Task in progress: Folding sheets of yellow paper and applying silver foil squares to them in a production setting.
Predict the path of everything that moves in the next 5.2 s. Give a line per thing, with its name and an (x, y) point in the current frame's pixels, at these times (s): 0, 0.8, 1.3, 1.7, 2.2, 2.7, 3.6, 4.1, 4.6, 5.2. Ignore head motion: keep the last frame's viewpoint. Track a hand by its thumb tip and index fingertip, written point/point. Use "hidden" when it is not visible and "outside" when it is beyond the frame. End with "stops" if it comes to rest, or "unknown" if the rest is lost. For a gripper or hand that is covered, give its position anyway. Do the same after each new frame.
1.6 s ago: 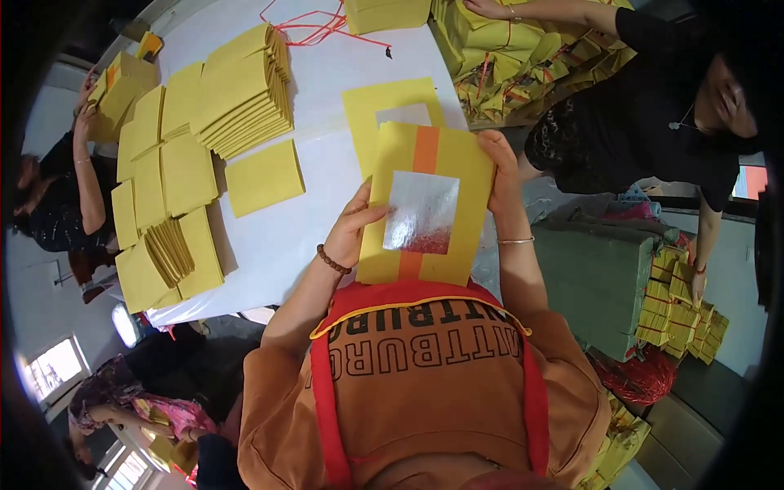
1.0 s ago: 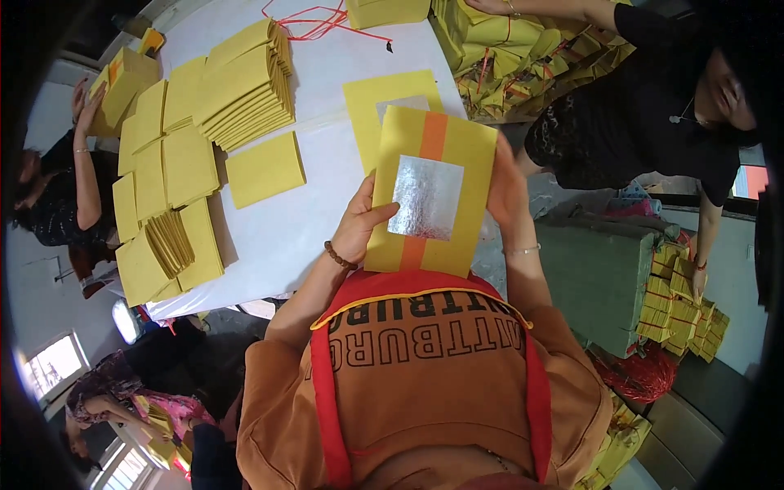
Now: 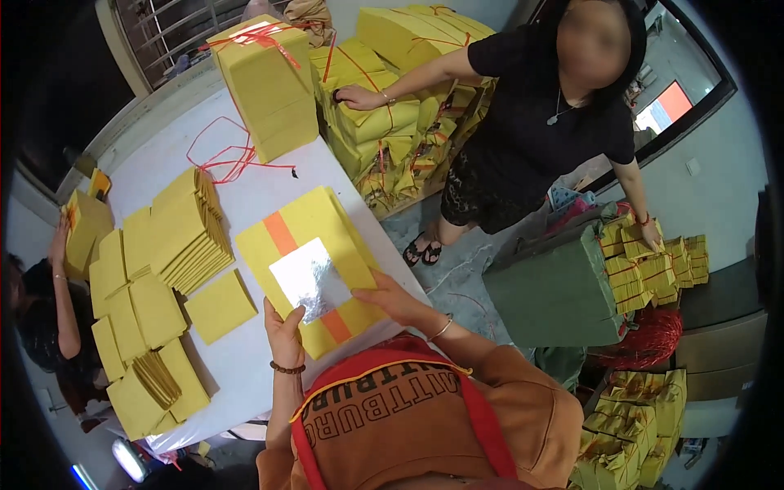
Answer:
yellow paper sheaf with shiny silver foil square: (309, 276) (390, 212) (368, 219) (387, 221) (381, 275) (366, 318) (301, 249) (280, 248) (304, 259) (264, 199)
stack of yellow foil-printed sheets: (331, 233) (331, 233) (331, 233) (331, 233) (331, 233) (331, 233) (331, 233) (331, 233) (366, 255) (351, 265)
left hand: (298, 307)/(282, 282) (315, 275)/(320, 253) (309, 298)/(311, 266) (400, 429)/(409, 418) (335, 257)/(286, 169) (314, 311)/(318, 276) (300, 281)/(284, 260) (282, 278)/(272, 261) (301, 286)/(295, 268) (268, 212)/(255, 211)
right hand: (356, 293)/(347, 270) (409, 244)/(398, 233) (397, 256)/(386, 243) (405, 252)/(394, 242) (402, 294)/(382, 276) (398, 316)/(376, 301) (349, 247)/(339, 233) (356, 233)/(360, 225) (366, 254)/(365, 239) (371, 264)/(370, 249)

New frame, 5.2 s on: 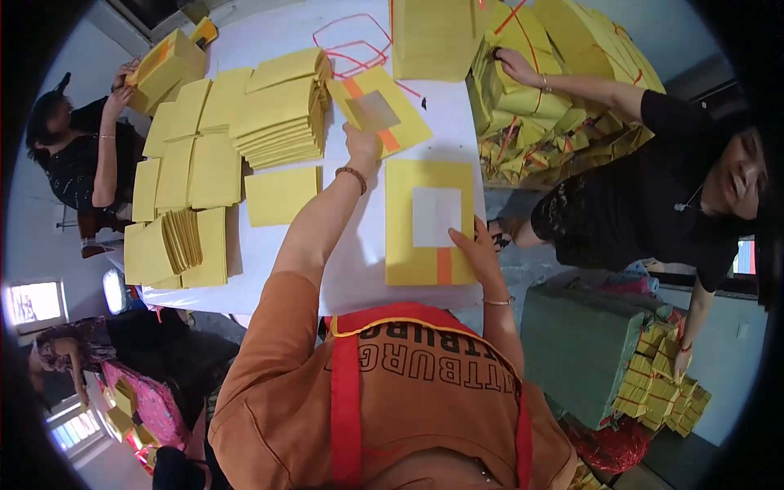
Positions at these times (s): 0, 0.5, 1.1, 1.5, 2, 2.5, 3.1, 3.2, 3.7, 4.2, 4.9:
yellow paper sheaf with shiny silver foil square: (376, 111) (374, 113) (369, 130) stops
stack of yellow foil-printed sheets: (432, 220) (429, 218) (425, 220) (413, 228) (407, 208) stops
thin sheaf of yellow paper: hidden hidden hidden hidden (415, 212) (415, 211) (414, 207) (415, 206) (416, 241) (408, 221) (408, 222)
left hand: (372, 126)/(358, 118) (360, 135)/(343, 115) (391, 209)/(368, 188) (386, 228)/(369, 200) (398, 271)/(403, 261) (394, 255)/(393, 253) (393, 245)/(391, 242) (394, 254)/(395, 241) (369, 259)/(387, 251) (376, 229)/(378, 227) (408, 233)/(410, 204)
right hand: (453, 230)/(458, 214) (454, 227)/(459, 209) (451, 222)/(457, 207) (448, 218)/(458, 203) (447, 237)/(444, 235) (459, 227)/(446, 239) (444, 239)/(444, 224) (441, 241)/(442, 223) (452, 262)/(444, 254) (444, 228)/(448, 217) (442, 227)/(446, 214)

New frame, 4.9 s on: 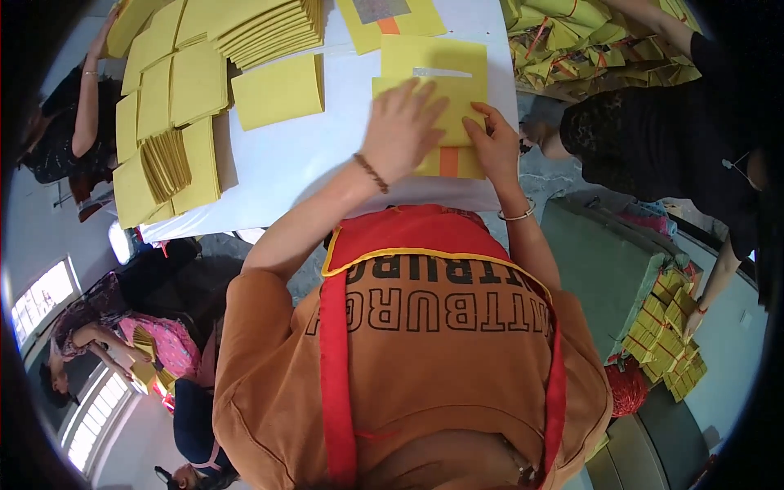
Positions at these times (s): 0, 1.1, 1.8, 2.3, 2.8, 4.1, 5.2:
thin sheaf of yellow paper: (428, 113) (385, 65) (274, 90) stops
thin sheaf of yellow paper: hidden (433, 105) (433, 105) (436, 103) (435, 102) (431, 88) (422, 90)
left hand: (428, 124)/(432, 90) (350, 96)/(363, 67) (362, 130)/(371, 108) (414, 157)/(413, 148) (413, 141)/(408, 142) (393, 105)/(381, 88) (413, 100)/(420, 79)
right hand: (467, 120)/(472, 107) (453, 150)/(463, 109) (447, 153)/(448, 128) (489, 127)/(458, 136) (495, 128)/(459, 128) (469, 114)/(472, 102) (471, 133)/(507, 96)

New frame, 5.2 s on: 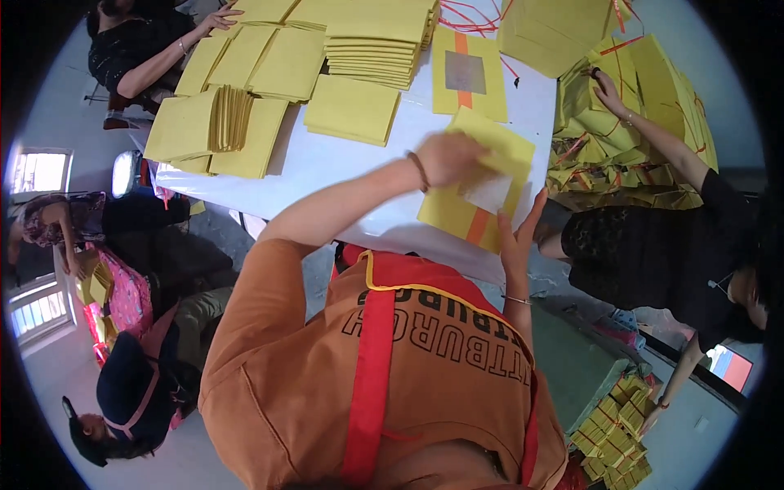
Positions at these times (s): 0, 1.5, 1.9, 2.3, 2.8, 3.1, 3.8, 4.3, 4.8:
thin sheaf of yellow paper: (483, 162) (352, 106) stops
thin sheaf of yellow paper: hidden (481, 177) (485, 175) (484, 175) (484, 172) (483, 173) (486, 174) (480, 195) (479, 185)
left hand: (469, 168)/(480, 152) (448, 229)/(455, 215) (452, 212)/(455, 207) (454, 217)/(452, 212) (455, 203)/(449, 202) (455, 205)/(451, 203) (441, 187)/(461, 173) (439, 205)/(450, 195) (447, 176)/(441, 164)
right hand: (504, 211)/(540, 190) (488, 220)/(489, 216) (519, 218)/(494, 213) (525, 216)/(495, 211) (522, 214)/(497, 209) (522, 212)/(495, 207) (495, 220)/(500, 201) (489, 238)/(490, 220) (501, 207)/(513, 192)

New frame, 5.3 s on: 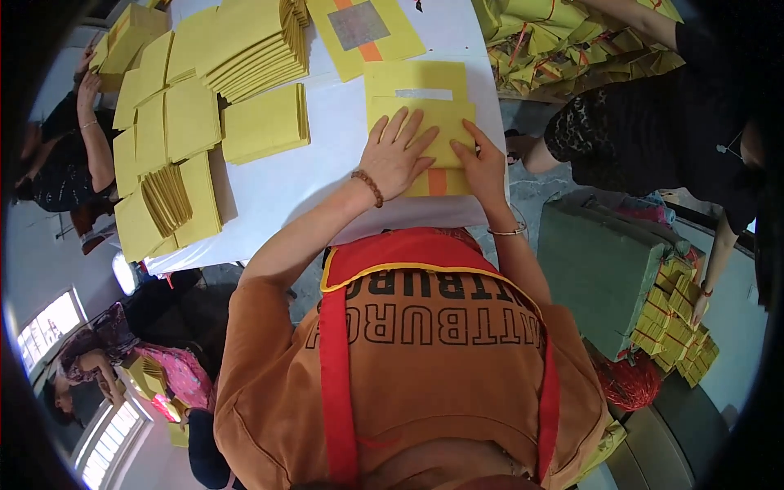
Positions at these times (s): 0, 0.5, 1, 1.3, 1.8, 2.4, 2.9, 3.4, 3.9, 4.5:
thin sheaf of yellow paper: (423, 134) (422, 132) (419, 132) (414, 127) (261, 118) (273, 118) stops
left hand: (431, 160)/(438, 127) (418, 158)/(419, 123) (422, 161)/(430, 130) (390, 140)/(402, 119) (259, 142)/(264, 113) (275, 133)/(266, 113) (270, 137)/(253, 122) (309, 132)/(293, 102) (303, 135)/(289, 102) (304, 115)/(297, 98)
right hand: (457, 143)/(464, 124) (415, 191)/(426, 147) (435, 172)/(443, 132) (514, 122)/(501, 98) (482, 144)/(481, 127) (307, 126)/(318, 99) (304, 127)/(330, 91) (314, 148)/(316, 112) (315, 187)/(308, 155) (497, 131)/(496, 108)

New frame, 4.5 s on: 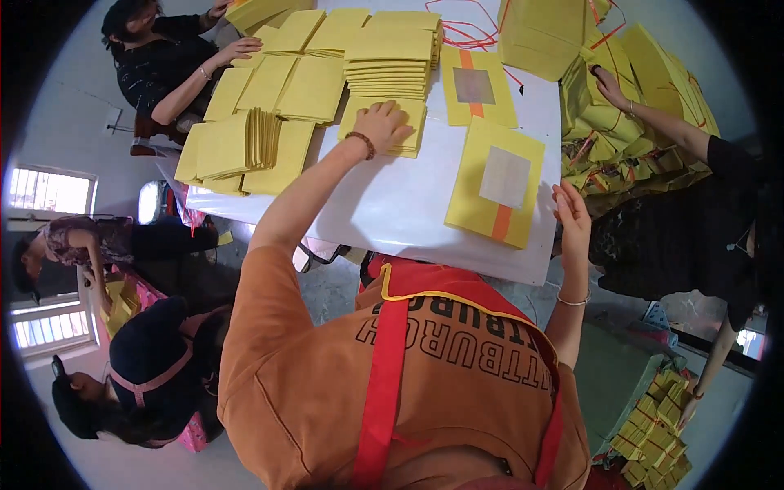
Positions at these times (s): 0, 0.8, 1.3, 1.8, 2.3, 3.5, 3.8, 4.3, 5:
left hand: (407, 134)/(405, 118) (471, 207)/(470, 203) (468, 201)/(465, 203) (468, 201)/(465, 204) (457, 197)/(475, 185) (460, 178)/(450, 184) (460, 172)/(450, 174) (495, 214)/(504, 189) (476, 220)/(491, 188)
right hand: (557, 197)/(559, 181) (529, 202)/(520, 201) (532, 201)/(522, 198) (537, 201)/(522, 200) (517, 215)/(520, 202) (520, 199)/(527, 195) (518, 198)/(525, 192) (518, 200)/(528, 191) (490, 205)/(506, 181)

